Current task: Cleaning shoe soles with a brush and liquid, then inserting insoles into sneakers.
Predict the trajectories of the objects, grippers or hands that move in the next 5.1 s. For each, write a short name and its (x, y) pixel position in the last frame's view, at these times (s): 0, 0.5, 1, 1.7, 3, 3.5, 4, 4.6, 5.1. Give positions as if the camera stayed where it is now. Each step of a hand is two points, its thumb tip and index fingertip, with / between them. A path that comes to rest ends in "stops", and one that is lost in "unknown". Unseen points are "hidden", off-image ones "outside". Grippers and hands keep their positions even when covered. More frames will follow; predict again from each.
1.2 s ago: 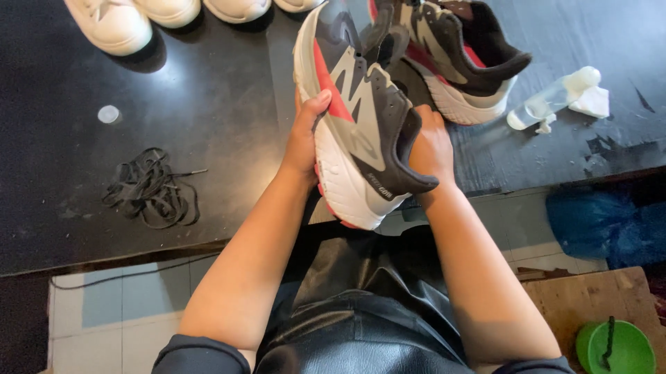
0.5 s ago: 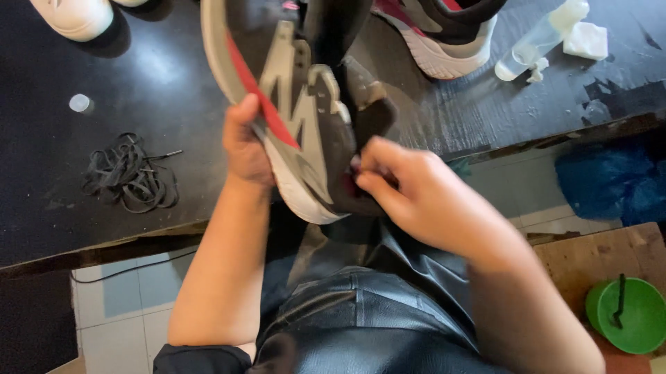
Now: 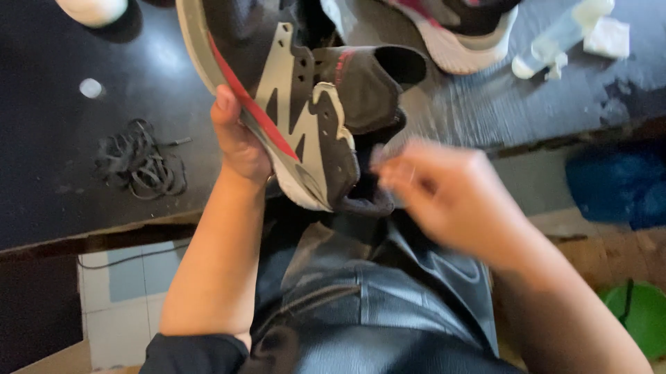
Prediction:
black, grey and red sneaker: (302, 109) (323, 113) (293, 108) (334, 105) (356, 84) (442, 97) (412, 125) (463, 139) (299, 66)
small black-bristled brush: (375, 166) (367, 188) (361, 209) hidden (389, 198) outside (640, 18) (407, 132) (260, 204)
left hand: (224, 88)/(261, 44) (262, 120)/(297, 69) (224, 121)/(251, 55) (285, 117)/(319, 63) (316, 98)/outside (426, 179)/(505, 45) (115, 91)/(210, 21) (163, 82)/(207, 29) (273, 68)/(264, 30)
right hand: (386, 181)/(379, 174) (388, 191)/(377, 193) (370, 221)/(358, 209) (384, 176)/(373, 179) (381, 202)/(373, 196) (653, 89)/outside (646, 143)/(610, 80) (643, 190)/(657, 156) (294, 194)/(278, 176)

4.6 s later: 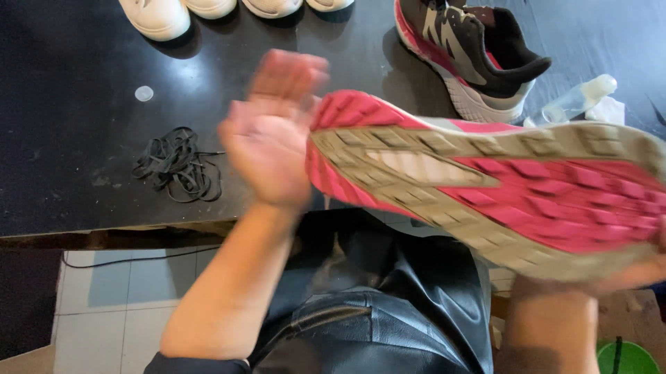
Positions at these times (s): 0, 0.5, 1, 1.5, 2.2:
black, grey and red sneaker: (484, 187) (360, 106) (352, 111) (367, 93) hidden
black, grey and red sneaker: (466, 57) (466, 57) (463, 12) (467, 41) (430, 113)
small black-bristled brush: (448, 175) (306, 220) (433, 41) (473, 19) (487, 205)
left hand: (257, 105)/(300, 69) (338, 104)/(329, 72) (341, 104)/(316, 52) (379, 95)/(342, 35) (342, 91)/(390, 89)
right hand: (646, 253)/(658, 225) (338, 215)/(325, 197) (451, 70)/(460, 32) (499, 63)/(512, 46) (534, 254)/(522, 216)

